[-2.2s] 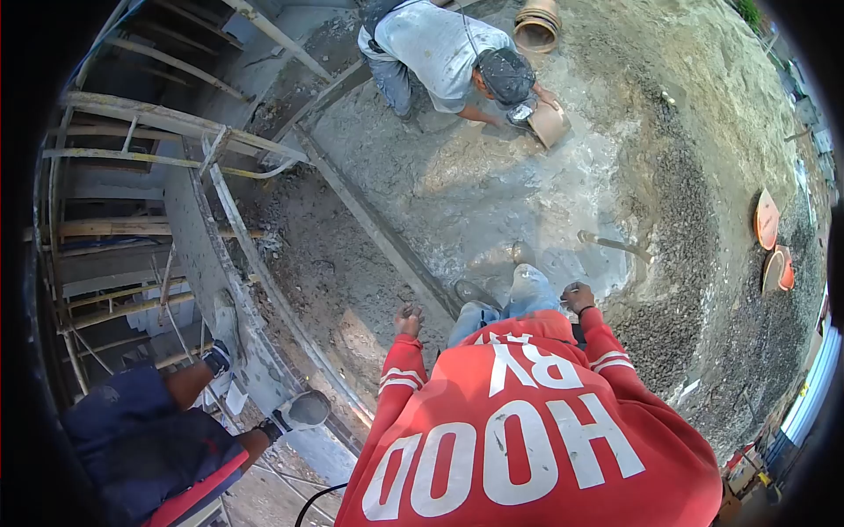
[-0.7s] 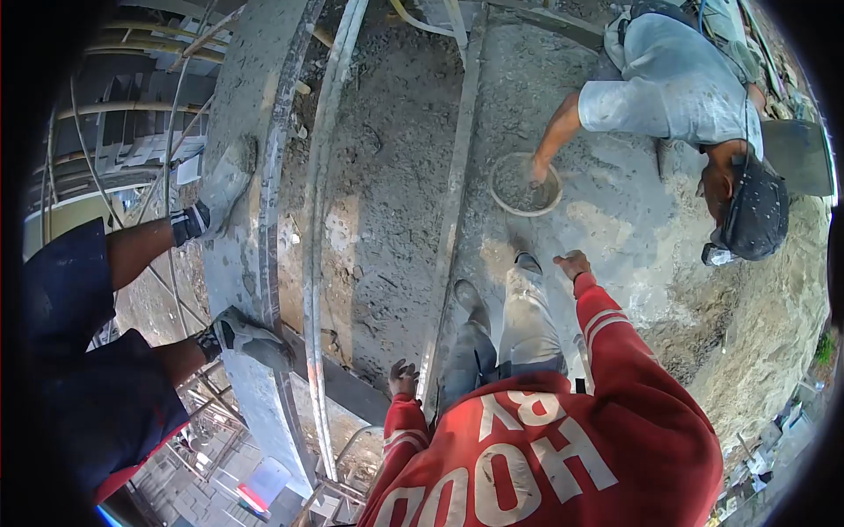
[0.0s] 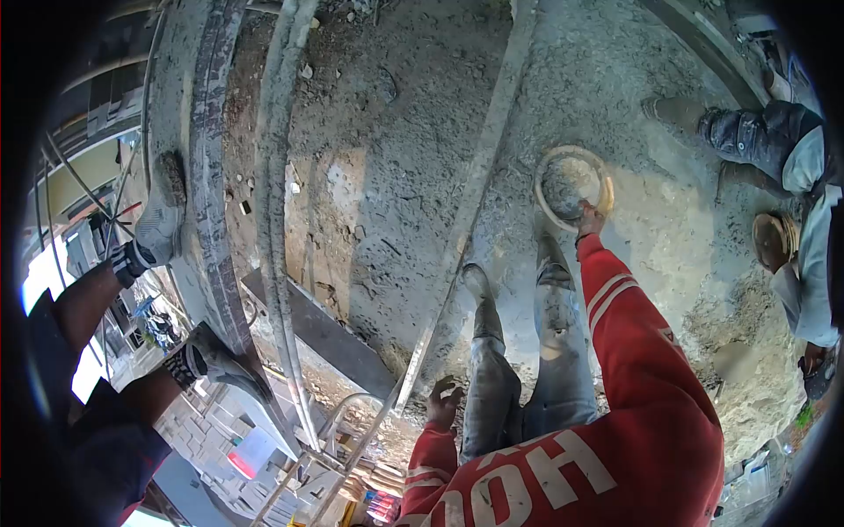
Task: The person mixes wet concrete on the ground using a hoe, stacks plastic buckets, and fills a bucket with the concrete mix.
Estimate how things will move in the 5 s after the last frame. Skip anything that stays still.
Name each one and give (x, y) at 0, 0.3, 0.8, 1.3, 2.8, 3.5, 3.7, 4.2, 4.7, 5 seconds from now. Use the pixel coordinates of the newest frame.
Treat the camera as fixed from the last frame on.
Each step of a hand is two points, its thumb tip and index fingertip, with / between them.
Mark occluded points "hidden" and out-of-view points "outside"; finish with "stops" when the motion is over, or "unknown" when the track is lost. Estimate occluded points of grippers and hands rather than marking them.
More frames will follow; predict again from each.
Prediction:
tan plastic bucket with wire handle: (574, 187) (563, 222) outside hidden hidden hidden hidden hidden hidden hidden
orange plastic bucket with wire handle: hidden hidden hidden hidden hidden (603, 162) (511, 275) outside hidden hidden
left hand: (460, 391)/(452, 378) (447, 366)/(445, 351) (310, 458)/(349, 444) outside (402, 341)/(397, 327) (460, 396)/(450, 384) (459, 376)/(449, 361) (324, 458)/(353, 453) unknown
right hand: (586, 200)/(579, 203) (562, 238)/(563, 243) unknown

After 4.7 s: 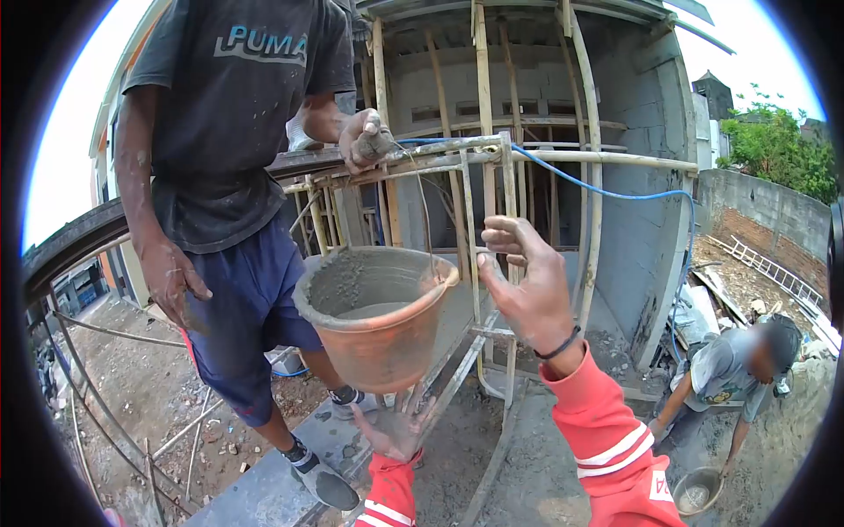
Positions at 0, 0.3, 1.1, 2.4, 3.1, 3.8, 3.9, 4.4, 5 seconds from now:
orange plastic bucket with wire handle: (377, 316) (361, 141) hidden hidden hidden hidden hidden hidden hidden
left hand: (351, 410)/(381, 377) (456, 481)/(457, 480) (450, 526)/(447, 523) outside outside (519, 489)/(514, 476) (505, 484)/(501, 471) outside outside
right hand: (488, 253)/(499, 225) (549, 487)/(553, 482) outside unknown

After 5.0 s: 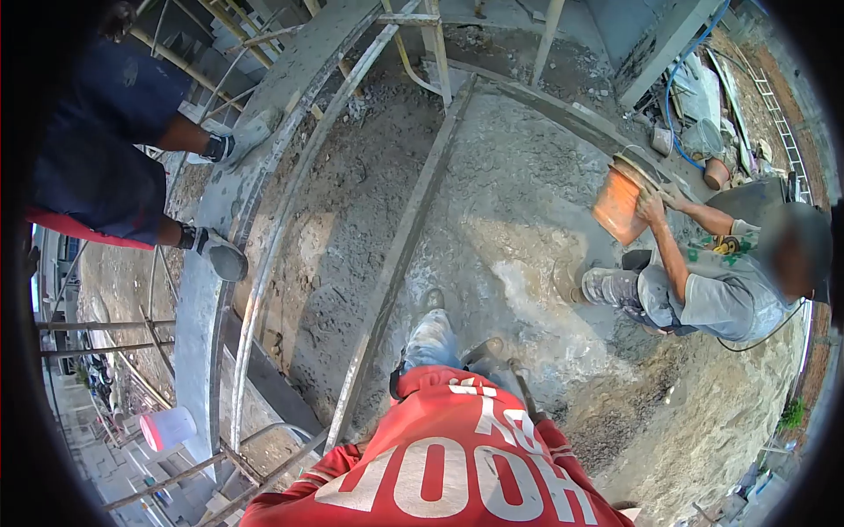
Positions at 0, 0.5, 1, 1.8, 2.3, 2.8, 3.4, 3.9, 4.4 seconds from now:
wooden-handled hoe: (525, 390) (527, 309) (508, 163) (488, 122) (480, 150) (508, 103) (521, 101) (500, 158) (510, 119)
left hand: (405, 455)/(406, 426) (404, 286)/(405, 269) (507, 205)/(501, 211) (485, 127)/(480, 126) (479, 183)/(474, 183) (506, 101)/(500, 97) (515, 120)/(508, 117) (505, 179)/(498, 174) (501, 129)/(495, 128)
right hand: (524, 418)/(529, 420) (529, 361)/(538, 367) (508, 269)/(521, 266) (468, 163)/(475, 161) (458, 219)/(463, 222) (493, 156)/(495, 155) (508, 158)/(508, 160) (497, 240)/(499, 239) (500, 171)/(502, 171)

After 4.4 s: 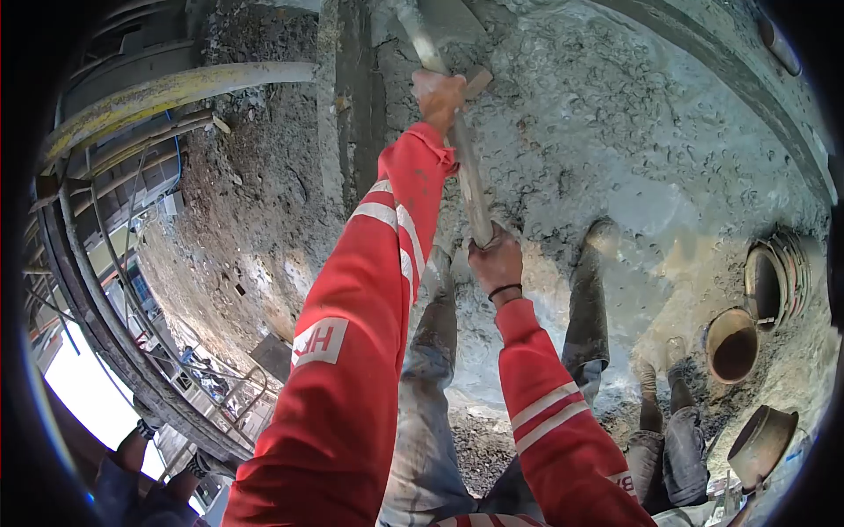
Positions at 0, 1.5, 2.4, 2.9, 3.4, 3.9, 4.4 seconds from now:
wooden-handled hoe: (448, 99) (539, 64) (482, 217) (636, 100) (622, 216) (506, 144) (454, 82)
left hand: (459, 82)/(444, 79) (546, 55)/(526, 53) (519, 234)/(501, 221) (604, 60)/(603, 64) (626, 221)/(623, 215) (527, 193)/(509, 171) (466, 62)/(435, 54)
right hand: (474, 244)/(483, 229) (589, 214)/(593, 200) (574, 362)/(580, 355) (699, 224)/(696, 213) (627, 369)/(630, 363) (521, 300)/(524, 289) (475, 215)/(482, 211)

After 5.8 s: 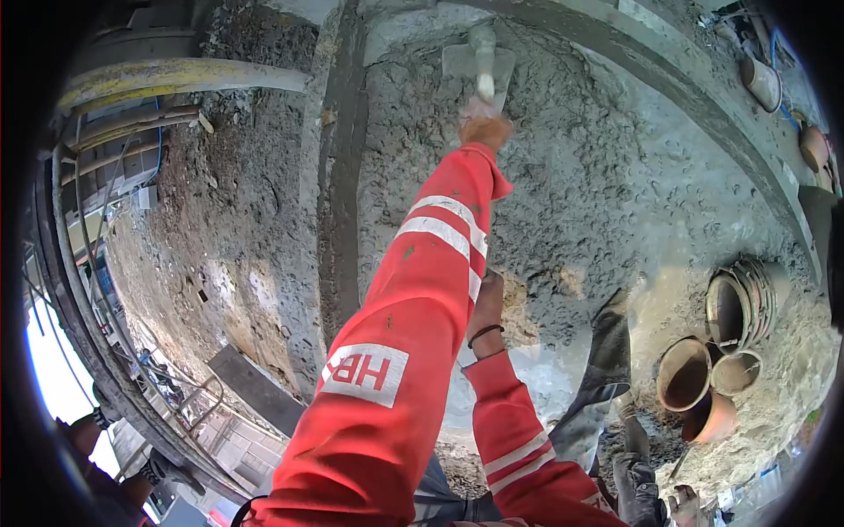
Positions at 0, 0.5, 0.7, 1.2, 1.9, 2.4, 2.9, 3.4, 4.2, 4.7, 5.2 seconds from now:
wooden-handled hoe: (485, 119) (483, 339) (527, 209) (393, 127) (462, 348) (427, 125) (426, 217) (479, 362) (439, 161) (473, 334) (431, 109)
left hand: (502, 124)/(483, 114) (500, 363)/(487, 340) (519, 277)/(497, 241) (415, 133)/(395, 128) (485, 365)/(470, 355) (436, 131)/(421, 123) (435, 201)/(433, 208) (499, 379)/(490, 370) (454, 156)/(448, 162) (497, 361)/(482, 346) (439, 100)/(404, 90)
right hand: (460, 275)/(461, 274) (496, 462)/(500, 458) (466, 387)/(471, 382) (392, 283)/(396, 284) (503, 472)/(510, 469) (436, 266)/(443, 260) (454, 351)/(467, 345) (514, 500)/(521, 494) (461, 313)/(473, 307) (511, 455)/(517, 454) (471, 221)/(477, 209)

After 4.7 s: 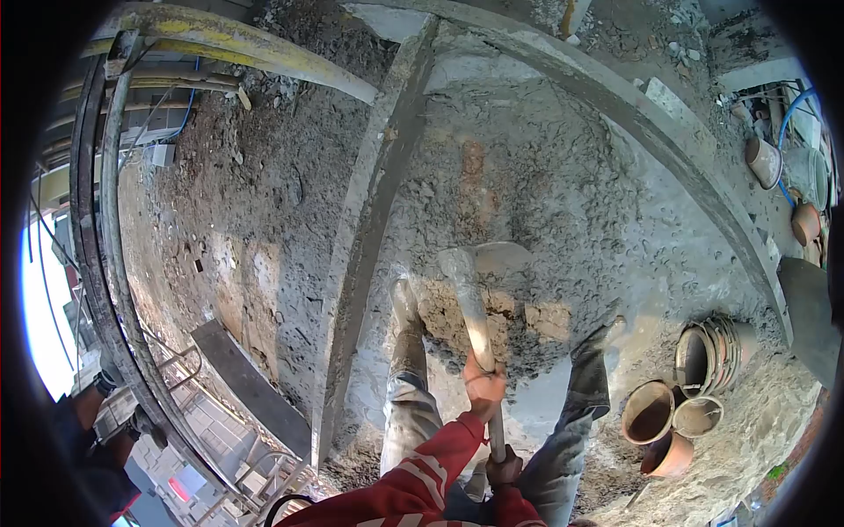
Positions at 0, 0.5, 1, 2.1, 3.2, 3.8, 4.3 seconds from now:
wooden-handled hoe: (479, 343) (477, 149) (502, 214) (514, 171) (432, 163) (433, 315) (458, 310)
left hand: (500, 365)/(490, 351) (486, 143)/(459, 127) (513, 212)/(501, 209) (521, 153)/(507, 155) (442, 176)/(432, 164) (442, 303)/(426, 297) (462, 350)/(449, 329)
right hand: (492, 454)/(498, 454) (489, 250)/(495, 240) (512, 340)/(518, 337) (551, 284)/(555, 277) (386, 276)/(386, 282) (445, 423)/(452, 424) (434, 422)/(436, 423)

